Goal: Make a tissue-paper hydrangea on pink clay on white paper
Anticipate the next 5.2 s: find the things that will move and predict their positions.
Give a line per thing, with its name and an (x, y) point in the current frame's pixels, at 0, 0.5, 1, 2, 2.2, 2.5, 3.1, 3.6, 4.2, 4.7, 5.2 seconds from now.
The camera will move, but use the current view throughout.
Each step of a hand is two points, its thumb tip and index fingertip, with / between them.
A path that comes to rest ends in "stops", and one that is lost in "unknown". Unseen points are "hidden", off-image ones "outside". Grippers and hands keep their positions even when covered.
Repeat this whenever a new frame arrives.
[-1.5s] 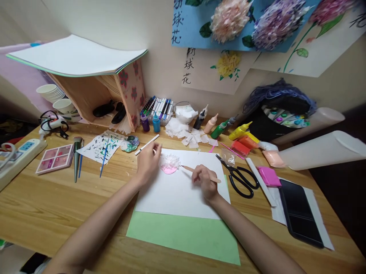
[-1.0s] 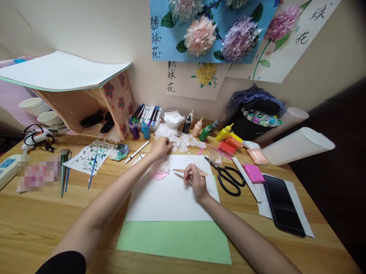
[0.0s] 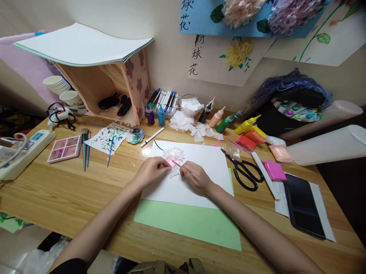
wooden craft stick: (186, 170) (185, 165) (185, 172) (184, 169) (184, 168) (183, 164) (187, 159) (192, 171) (189, 168) (187, 163) (177, 155)
small white tissue square: (174, 170) (174, 165) (173, 161) (172, 159) (171, 157) (171, 157) hidden hidden hidden hidden hidden
left hand: (170, 168)/(169, 170) (171, 162)/(170, 164) (170, 159)/(170, 161) (168, 155)/(170, 156) (162, 149)/(165, 149) (160, 148)/(164, 148) (158, 148)/(162, 148) (159, 147)/(162, 148) (160, 148)/(163, 147) (159, 151)/(164, 152) (160, 151)/(164, 152)
right hand: (183, 170)/(182, 178) (183, 162)/(181, 172) (182, 171)/(180, 179) (180, 167)/(180, 175) (180, 167)/(180, 174) (180, 162)/(182, 172) (186, 150)/(182, 164) (192, 163)/(185, 175) (187, 160)/(181, 171) (185, 157)/(180, 167) (176, 146)/(176, 163)

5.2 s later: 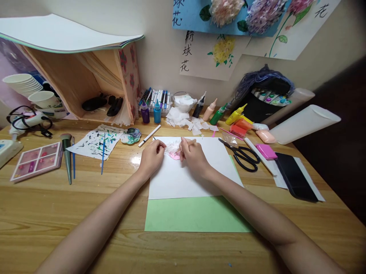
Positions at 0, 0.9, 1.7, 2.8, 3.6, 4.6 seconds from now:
wooden craft stick: (184, 147) (192, 164) (183, 141) (217, 160) (196, 144) (200, 143)
left hand: (162, 147)/(166, 149) (161, 148)/(166, 149) (161, 148)/(166, 149) (161, 151)/(157, 140) (163, 150)/(163, 146) (187, 145)/(185, 146)
right hand: (181, 137)/(183, 155) (187, 161)/(185, 170) (176, 134)/(181, 150) (216, 149)/(218, 165) (190, 147)/(192, 147) (191, 145)/(195, 145)

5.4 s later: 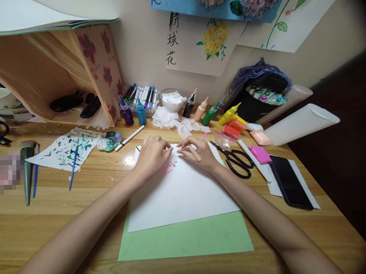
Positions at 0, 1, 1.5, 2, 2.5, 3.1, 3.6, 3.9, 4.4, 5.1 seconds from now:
white paper sheet with tissue flower on pink clay: (180, 185) (180, 185) (180, 185) (178, 184) (180, 185) (178, 187) (187, 171) (189, 107) (146, 185) (139, 188)
wooden craft stick: (191, 148) (185, 153) (205, 143) (202, 144) (198, 148) (238, 138) outside (363, 133) (280, 166) (268, 148)
left hand: (172, 148)/(170, 151) (171, 153)/(169, 156) (169, 146)/(167, 147) (136, 160)/(134, 151) (141, 164)/(134, 150) (136, 169)/(138, 158) (119, 174)/(126, 162) (36, 156)/(117, 156) (112, 161)/(119, 156) (135, 154)/(131, 150)
right hand: (181, 151)/(184, 149) (177, 154)/(181, 156) (200, 142)/(198, 144) (199, 145)/(198, 144) (194, 146)/(192, 146) (215, 145)/(223, 142) (283, 150)/(309, 160) (302, 121)/(327, 130) (246, 164)/(259, 155) (264, 125)/(231, 143)

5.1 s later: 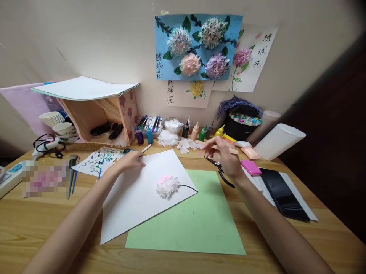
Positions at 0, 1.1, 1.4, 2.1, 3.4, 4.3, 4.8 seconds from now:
white paper sheet with tissue flower on pink clay: (146, 190) (144, 179) (144, 179) (144, 179) (144, 181) (135, 201) (189, 197)
wooden craft stick: (223, 151) (209, 162) (208, 156) (185, 182) (188, 178) (213, 156) (237, 145)
small white tissue square: hidden (179, 144) (180, 140) (173, 188) (176, 183) (200, 155) (216, 144)
left hand: (145, 165)/(142, 161) (180, 147)/(178, 148) (181, 143)/(179, 146) (169, 190)/(168, 184) (153, 155)/(152, 152) (131, 153)/(128, 162) (161, 214)/(161, 217)
right hand: (217, 137)/(205, 150) (203, 152)/(197, 161) (204, 151)/(200, 155) (178, 188)/(181, 185) (181, 182)/(186, 181) (203, 159)/(209, 159) (221, 144)/(232, 147)

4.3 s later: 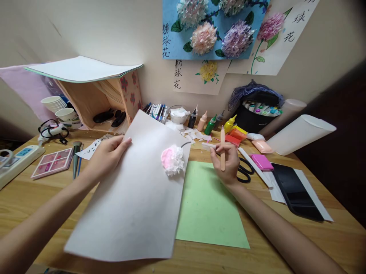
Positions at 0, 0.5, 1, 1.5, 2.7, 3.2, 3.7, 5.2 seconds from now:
white paper sheet with tissue flower on pink clay: (137, 190) (194, 190) (175, 183) (173, 177) stops
wooden craft stick: (222, 148) (255, 137) (218, 161) (190, 166) (172, 176) (174, 175) (172, 178) (163, 157)
small white tissue square: (208, 146) (229, 135) (198, 163) (174, 171) (162, 174) (161, 171) (159, 170) (159, 168)
left hand: (133, 142)/(130, 151) (164, 204)/(164, 207) (160, 213)/(162, 214) (181, 207)/(187, 218) (160, 176)/(163, 178) (157, 169)/(157, 171) stops
right hand: (211, 151)/(218, 151) (235, 135)/(248, 138) (205, 162)/(212, 163) (178, 168)/(186, 168) (169, 173)/(168, 182) (171, 172)/(169, 181) (170, 175)/(170, 184) (157, 161)/(158, 165)

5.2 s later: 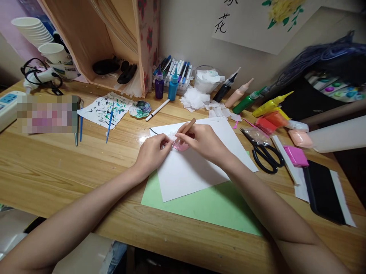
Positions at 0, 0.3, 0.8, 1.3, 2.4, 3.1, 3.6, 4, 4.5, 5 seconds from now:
wooden craft stick: (185, 131) (185, 132) (186, 133) (186, 132) (191, 129) (189, 129) (193, 125) (204, 113) (199, 111) (193, 106)
left hand: (172, 142)/(171, 146) (172, 142)/(171, 146) (172, 142)/(171, 146) (172, 142)/(171, 145) (171, 142)/(171, 144) (172, 142)/(171, 144) (171, 141)/(170, 144) (167, 133)/(167, 145) (164, 130)/(155, 145) (159, 134)/(149, 146)
right hand: (177, 135)/(176, 140) (173, 135)/(175, 140) (176, 138)/(177, 143) (177, 136)/(177, 141) (181, 132)/(181, 142) (180, 132)/(179, 141) (183, 125)/(182, 136) (205, 110)/(196, 109) (198, 105)/(195, 105) (190, 110)/(188, 106)

